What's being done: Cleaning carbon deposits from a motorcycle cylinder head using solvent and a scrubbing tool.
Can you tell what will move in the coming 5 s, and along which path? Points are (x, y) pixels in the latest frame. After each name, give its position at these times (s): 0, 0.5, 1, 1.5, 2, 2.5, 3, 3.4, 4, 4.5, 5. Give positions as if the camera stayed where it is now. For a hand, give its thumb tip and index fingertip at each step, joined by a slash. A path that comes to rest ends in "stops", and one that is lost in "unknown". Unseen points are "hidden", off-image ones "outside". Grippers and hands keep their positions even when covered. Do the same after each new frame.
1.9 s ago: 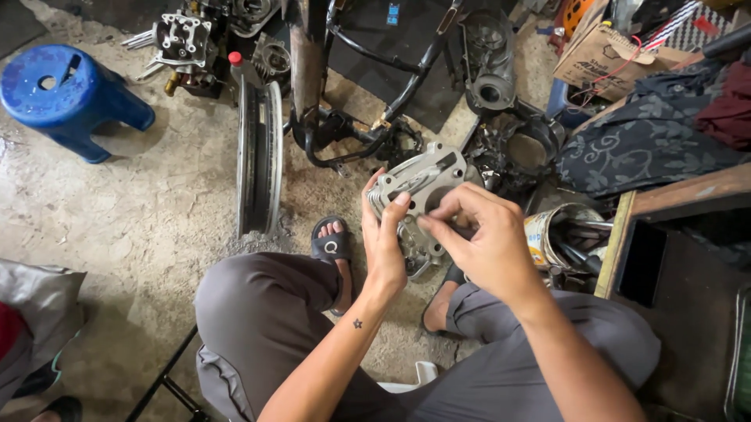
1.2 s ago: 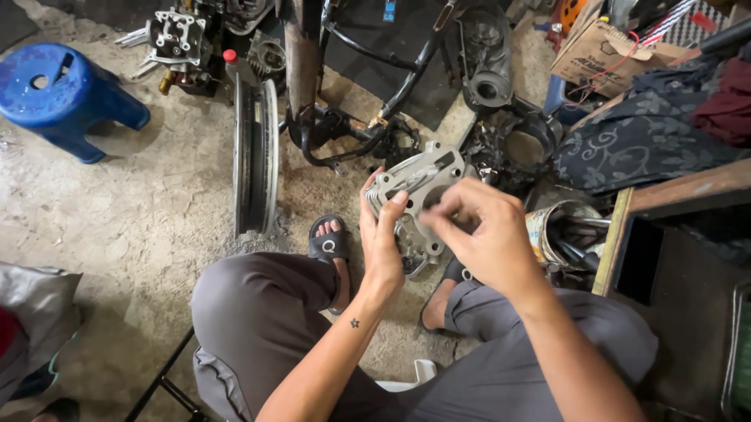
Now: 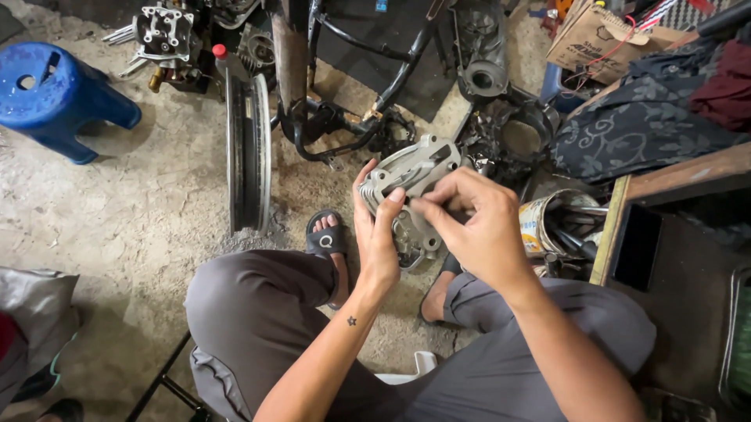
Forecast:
silver motorcycle cylinder head: (419, 192) (419, 193) (402, 190) (398, 188) (404, 188) (401, 189) (402, 189) (404, 190) (411, 192) (417, 195) (419, 196)
small dark piece of sandpaper: (410, 200) (452, 184) (500, 166) (454, 192) (406, 228) (430, 213) (409, 229) (421, 226) (414, 230) (424, 228) hidden
left hand: (402, 190)/(374, 158) (387, 193)/(373, 157) (356, 198)/(375, 154) (355, 209)/(353, 151) (362, 202)/(358, 155) (361, 201)/(357, 157) (360, 201)/(359, 158) (367, 202)/(359, 160) (375, 204)/(367, 161) (384, 204)/(377, 162) (390, 205)/(380, 164)
right hand: (415, 210)/(426, 210) (482, 164)/(494, 164) (505, 179)/(514, 169) (455, 202)/(460, 196) (419, 233)/(416, 223) (432, 221)/(428, 211) (421, 237)/(415, 226) (431, 237)/(424, 227) (427, 238)/(422, 229) (429, 239)/(429, 225) (429, 241)/(431, 234)

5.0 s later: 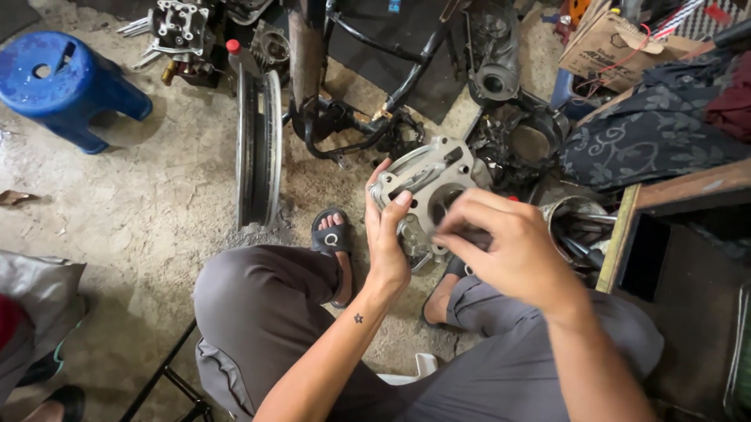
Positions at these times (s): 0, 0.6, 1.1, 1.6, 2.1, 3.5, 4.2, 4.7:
silver motorcycle cylinder head: (431, 193) (376, 158) (375, 112) (396, 123) (387, 117) (379, 118) stops
small dark piece of sandpaper: hidden hidden (521, 124) (434, 159) (432, 136) (405, 161) (420, 139) (399, 159)
left hand: (402, 202)/(392, 161) (331, 172)/(344, 144) (326, 111)/(352, 100) (349, 126)/(364, 115) (336, 130)/(335, 89) (332, 136)/(323, 96) (332, 139)/(320, 100) (328, 140)/(313, 101)
right hand: (440, 239)/(442, 232) (580, 155)/(599, 147) (529, 134)/(540, 124) (444, 165)/(450, 151) (441, 144)/(447, 135) (416, 162)/(419, 153) (420, 151)/(425, 141) (409, 162)/(415, 153)

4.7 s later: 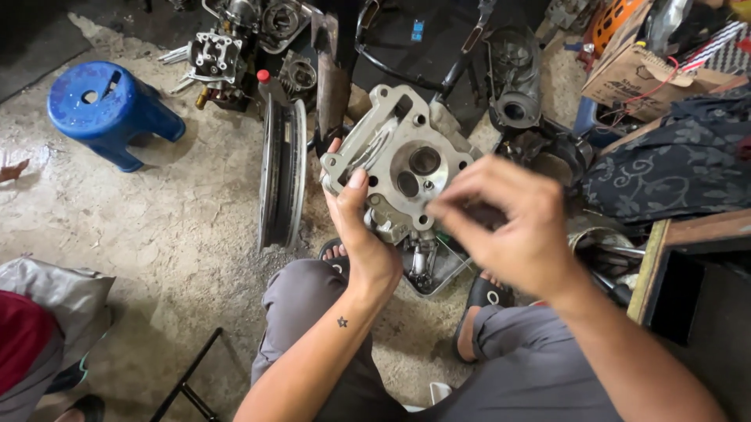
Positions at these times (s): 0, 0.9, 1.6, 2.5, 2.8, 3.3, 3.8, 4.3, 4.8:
silver motorcycle cylinder head: (404, 159) (402, 160) (404, 160) (411, 165) (416, 170) stops
small dark piece of sandpaper: (428, 205) (446, 190) (435, 211) (449, 183) (511, 158) (465, 199) (460, 209) (445, 215) (441, 221)
left hand: (358, 184)/(343, 140) (358, 186)/(341, 143) (359, 180)/(352, 141) (366, 182)/(353, 142) stops
right hand: (438, 208)/(445, 201) (448, 194)/(454, 190) (439, 217)/(444, 207) (454, 189)/(459, 182) (515, 165)/(526, 158) (471, 210)/(476, 200) (467, 219)/(470, 208) (460, 219)/(463, 209) (455, 223)/(458, 214)

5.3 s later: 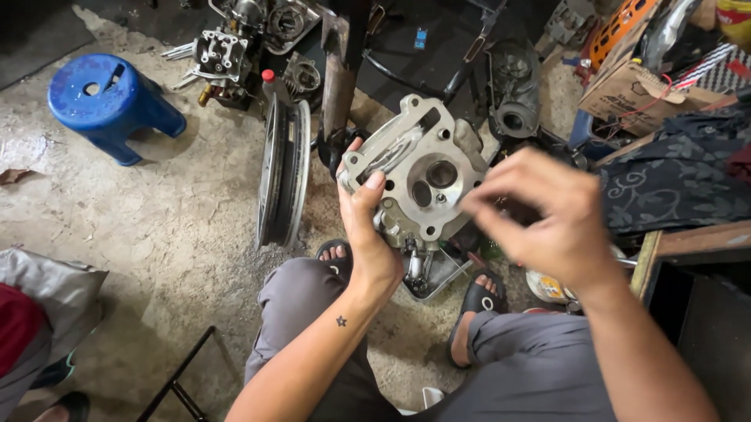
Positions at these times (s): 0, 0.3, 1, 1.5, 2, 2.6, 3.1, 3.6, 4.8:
silver motorcycle cylinder head: (419, 171) (419, 171) (423, 171) (433, 177) (440, 187) (443, 185) (449, 190) stops
small dark piece of sandpaper: (460, 203) (457, 209) (548, 147) (530, 156) (495, 164) (492, 175) (494, 177) (499, 170) (500, 173)
left hand: (374, 186)/(364, 140) (374, 187)/(365, 140) (367, 180)/(385, 152) (375, 179)/(406, 174) (394, 192)/(395, 147) (390, 185)/(418, 170) (402, 192)/(406, 147) (409, 194)/(408, 152) (408, 192)/(409, 154)
right hand: (467, 210)/(472, 199) (463, 215)/(469, 205) (549, 154)/(570, 149) (530, 160)/(550, 153) (501, 169)/(511, 165) (499, 183)/(506, 179) (503, 184)/(512, 177) (505, 181)/(513, 174) (510, 186)/(517, 178)

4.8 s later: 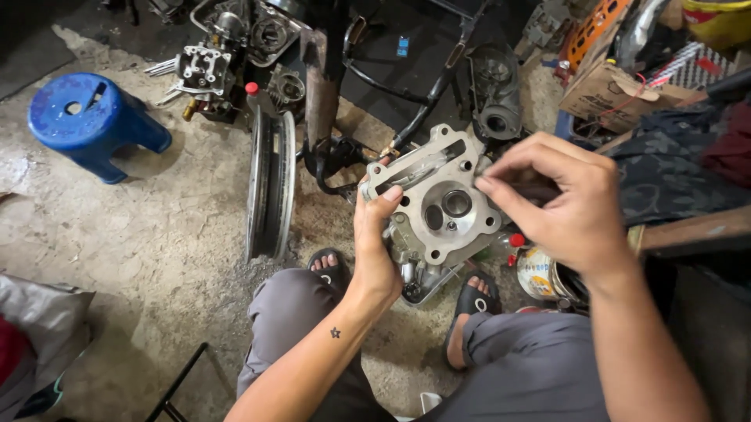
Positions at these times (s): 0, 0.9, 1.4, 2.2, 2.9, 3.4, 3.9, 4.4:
small dark piece of sandpaper: (478, 177) (489, 168) (457, 174) (456, 174) (483, 171) (433, 199) (438, 192) (442, 207)
left hand: (390, 199)/(391, 162) (373, 189)/(402, 185) (392, 199)/(395, 165) (400, 205)/(389, 162) (387, 199)/(402, 187) (396, 200)/(396, 170) stops
right hand: (488, 189)/(493, 182) (497, 179)/(503, 167) (474, 182)/(472, 173) (471, 181)/(469, 171) (494, 181)/(498, 168) (443, 212)/(439, 200) (446, 206)/(443, 195) (451, 218)/(444, 203)

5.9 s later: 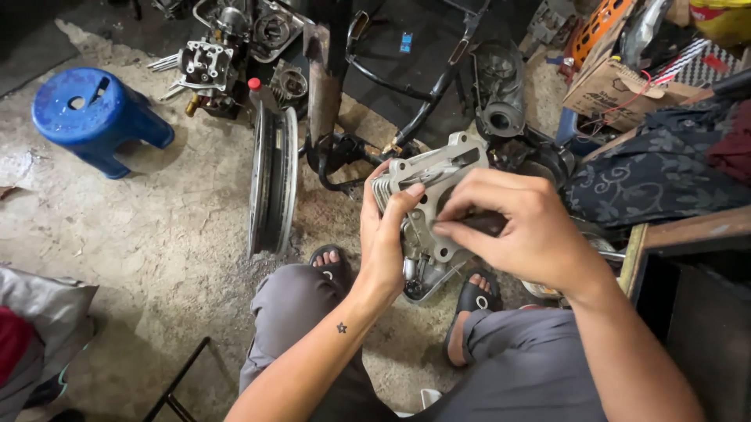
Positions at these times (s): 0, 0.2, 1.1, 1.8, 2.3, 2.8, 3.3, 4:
silver motorcycle cylinder head: (438, 199) (439, 196) (432, 199) (430, 200) (431, 200) (435, 201) (432, 198) (409, 183)
small dark piece of sandpaper: (434, 223) (431, 199) (423, 208) (432, 239) (428, 221) (441, 192) (435, 227) (422, 215)
left hand: (411, 195)/(397, 162) (409, 192)/(398, 162) (406, 192)/(396, 164) (403, 190)/(394, 164) (406, 194)/(398, 166) (410, 196)/(397, 165) (402, 192)/(396, 166) (348, 186)/(383, 170)
right hand: (440, 226)/(444, 217) (437, 208)/(444, 195) (432, 220)/(440, 211) (434, 242)/(439, 230) (435, 227)/(441, 219) (446, 203)/(453, 199) (445, 232)/(450, 221) (455, 243)/(439, 221)

